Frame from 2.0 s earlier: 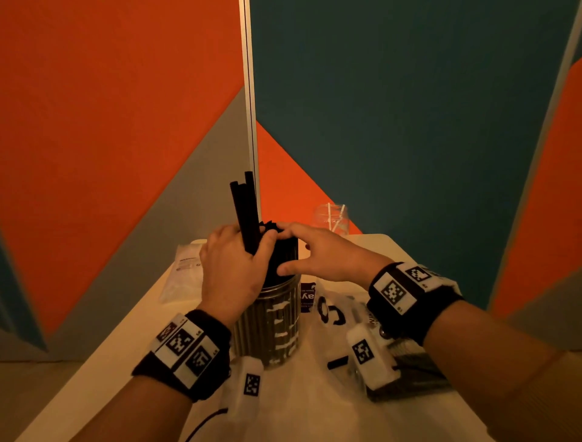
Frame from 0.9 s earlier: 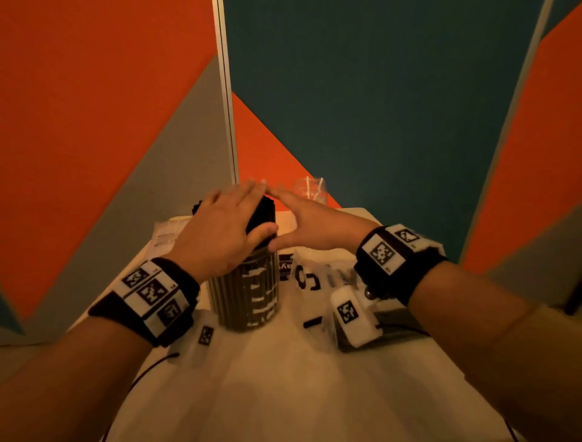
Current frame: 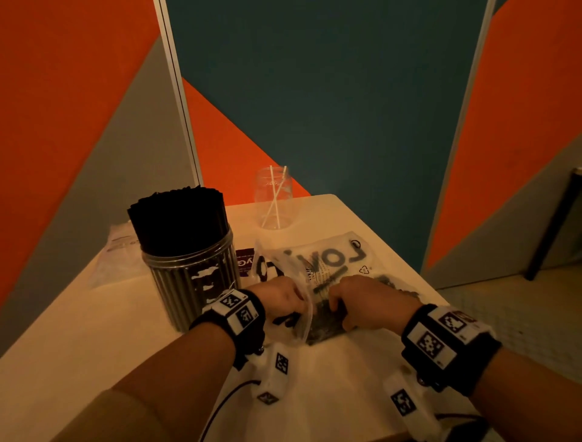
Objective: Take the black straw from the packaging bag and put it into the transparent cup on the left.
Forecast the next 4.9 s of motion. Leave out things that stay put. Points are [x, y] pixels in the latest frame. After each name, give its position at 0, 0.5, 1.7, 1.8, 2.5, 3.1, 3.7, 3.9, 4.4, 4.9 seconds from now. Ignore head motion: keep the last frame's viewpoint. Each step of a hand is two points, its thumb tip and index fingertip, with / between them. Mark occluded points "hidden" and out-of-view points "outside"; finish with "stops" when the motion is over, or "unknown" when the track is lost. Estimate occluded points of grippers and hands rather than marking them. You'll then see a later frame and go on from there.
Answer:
bunch of black straws: hidden hidden [227, 298] [220, 297] [257, 305] [164, 253] [137, 214] [167, 239] [168, 204] [162, 173]
clear printed packaging bag: [327, 283] [323, 283] [325, 279] [325, 280] [300, 294] stops
left hand: [306, 309]/[307, 312] [312, 312]/[307, 320] [222, 307]/[221, 312] [210, 310]/[211, 314] [274, 326]/[273, 331] [197, 288]/[208, 289] [183, 230]/[196, 220] [196, 234]/[205, 231] [195, 217]/[202, 197] [186, 202]/[182, 177]
right hand: [347, 326]/[333, 307] [351, 329]/[331, 312] [336, 334]/[326, 308] [333, 333]/[325, 309] [267, 169]/[278, 214] [183, 244]/[166, 190] [185, 220]/[169, 199] [193, 219]/[170, 200] [192, 246]/[174, 205] [181, 239]/[180, 207]

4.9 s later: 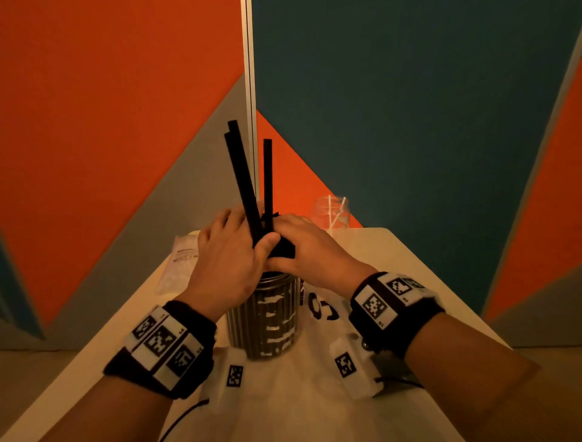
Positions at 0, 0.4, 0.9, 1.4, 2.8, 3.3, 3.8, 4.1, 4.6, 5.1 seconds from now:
bunch of black straws: hidden hidden hidden hidden hidden hidden hidden hidden [349, 337] [291, 332]
clear printed packaging bag: [344, 324] [344, 324] [344, 324] [344, 324] [384, 323] [380, 323] [382, 320] [380, 317] [376, 320] [393, 328]
left hand: [272, 230]/[267, 205] [281, 192]/[264, 173] [303, 185]/[299, 174] [301, 239]/[283, 195] [388, 370]/[378, 372] [382, 377]/[375, 383] [370, 379]/[371, 388] [376, 352]/[368, 368] [351, 357]/[336, 351] [287, 358]/[285, 349]
right hand: [260, 264]/[260, 233] [257, 264]/[260, 228] [261, 273]/[262, 230] [259, 274]/[261, 222] [409, 380]/[390, 351] [411, 391]/[397, 349] [415, 395]/[397, 343] [413, 394]/[392, 348] [409, 389]/[396, 352] [410, 389]/[398, 356]

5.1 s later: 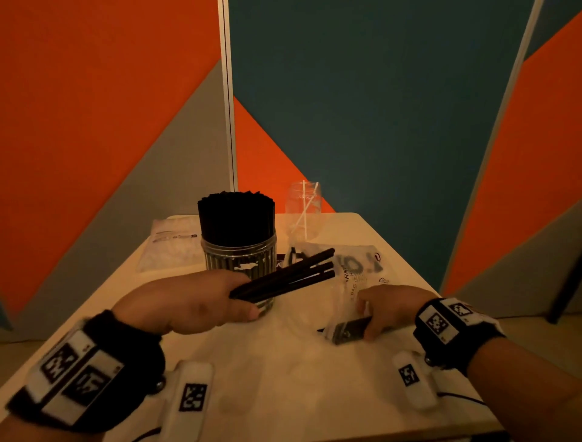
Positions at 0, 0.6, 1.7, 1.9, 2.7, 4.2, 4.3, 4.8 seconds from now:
bunch of black straws: [264, 287] [285, 280] [217, 238] [194, 195] [222, 185] [232, 174] [234, 174] [226, 164]
clear printed packaging bag: [353, 290] [337, 293] stops
transparent cup full of black straws: [240, 262] [240, 262] [234, 280] stops
left hand: [260, 307]/[259, 302] [313, 298]/[301, 299] [243, 242]/[252, 252] [230, 203]/[240, 206] [252, 201]/[254, 204] [255, 190]/[248, 200] [255, 192]/[245, 206] [251, 141]/[228, 123]
right hand: [365, 337]/[358, 314] [311, 183]/[310, 220] [234, 232]/[227, 206] [232, 226]/[229, 210] [247, 237]/[228, 201] [224, 255]/[228, 203] [227, 256]/[232, 206] [228, 249]/[231, 206]

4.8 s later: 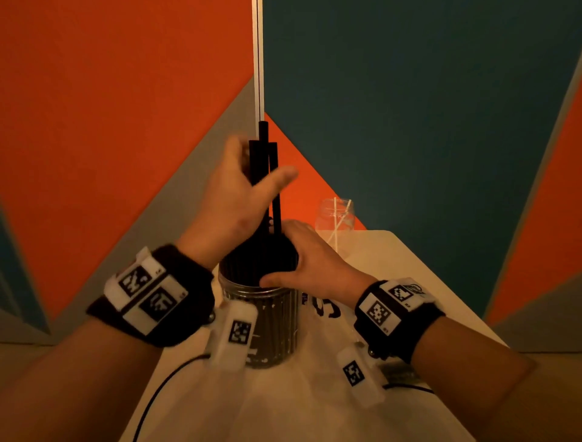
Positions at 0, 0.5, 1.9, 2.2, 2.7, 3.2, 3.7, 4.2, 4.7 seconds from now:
bunch of black straws: [264, 191] [274, 222] hidden hidden hidden hidden hidden hidden hidden
bunch of black straws: hidden hidden hidden hidden hidden hidden [391, 347] [300, 298] [338, 304]
bunch of black straws: hidden hidden hidden hidden hidden hidden hidden [424, 376] [410, 374]
clear printed packaging bag: [346, 324] [346, 324] [404, 339] [398, 334] [392, 329] [395, 329] [389, 325] [413, 332] [385, 339]
transparent cup full of black straws: [262, 312] [263, 313] [270, 301] stops
left hand: [293, 168]/[267, 147] [287, 161]/[283, 135] [332, 314]/[326, 325] [368, 360]/[371, 366] [384, 377]/[379, 378] [374, 377]/[369, 373] [366, 355]/[359, 357] [286, 294]/[281, 307] [331, 318]/[331, 322]
right hand: [261, 280]/[265, 232] [264, 271]/[268, 232] [432, 385]/[419, 354] [428, 374]/[419, 360] [428, 366]/[416, 360] [424, 367]/[410, 363] [422, 367]/[410, 359] [411, 363]/[406, 354] [424, 228]/[392, 244]

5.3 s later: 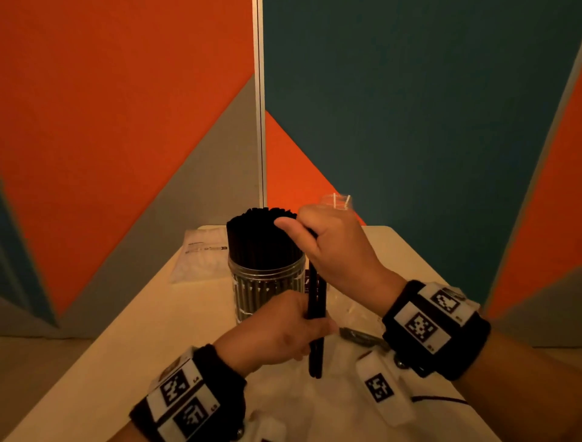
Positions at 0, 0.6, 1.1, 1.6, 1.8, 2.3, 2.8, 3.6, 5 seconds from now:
bunch of black straws: [316, 305] [267, 278] [247, 243] [245, 208] [252, 204] [265, 201] [273, 185] hidden hidden
bunch of black straws: [375, 342] [375, 342] [375, 342] [375, 342] [375, 342] [375, 342] [375, 342] [375, 342] [418, 357]
clear printed packaging bag: [356, 319] [356, 319] [356, 319] [356, 319] [356, 319] [356, 319] [356, 319] [356, 319] [411, 318]
left hand: [338, 320]/[332, 329] [289, 305]/[291, 311] [274, 246]/[281, 239] [272, 231]/[273, 235] [274, 229]/[275, 231] [284, 239]/[284, 238] [282, 149]/[280, 135] [305, 178]/[297, 175] [344, 278]/[348, 263]
right hand: [282, 219]/[311, 238] [263, 255]/[252, 212] [263, 241]/[252, 213] [274, 242]/[252, 212] [275, 265]/[254, 216] [269, 267]/[254, 221] [269, 264]/[258, 219] [269, 266]/[262, 225] [414, 352]/[417, 330]

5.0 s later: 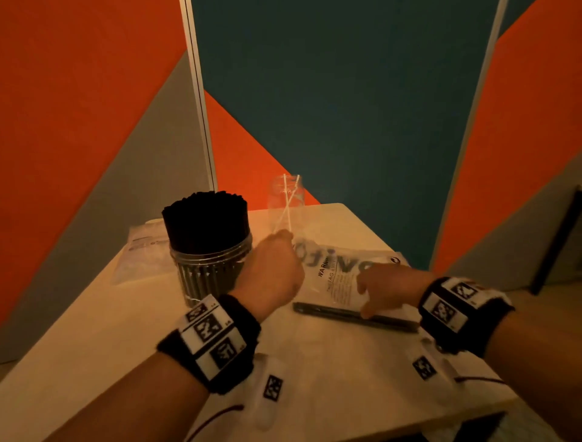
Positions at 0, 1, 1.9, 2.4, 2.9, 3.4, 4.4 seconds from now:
bunch of black straws: [356, 317] [372, 315] [360, 305] [253, 275] [260, 274] [202, 289] [136, 221]
clear printed packaging bag: [344, 283] [337, 281] [328, 278] [329, 284] [285, 276] stops
left hand: [288, 254]/[292, 240] [344, 334]/[340, 323] [338, 307]/[336, 299] [244, 276]/[242, 279] [269, 283]/[263, 270] [264, 266]/[259, 276] [191, 212]/[194, 210]
right hand: [360, 315]/[363, 294] [386, 313]/[376, 292] [381, 308]/[379, 301] [374, 311]/[371, 298] [329, 199]/[309, 216] [240, 180]/[222, 173] [201, 238]/[193, 206]

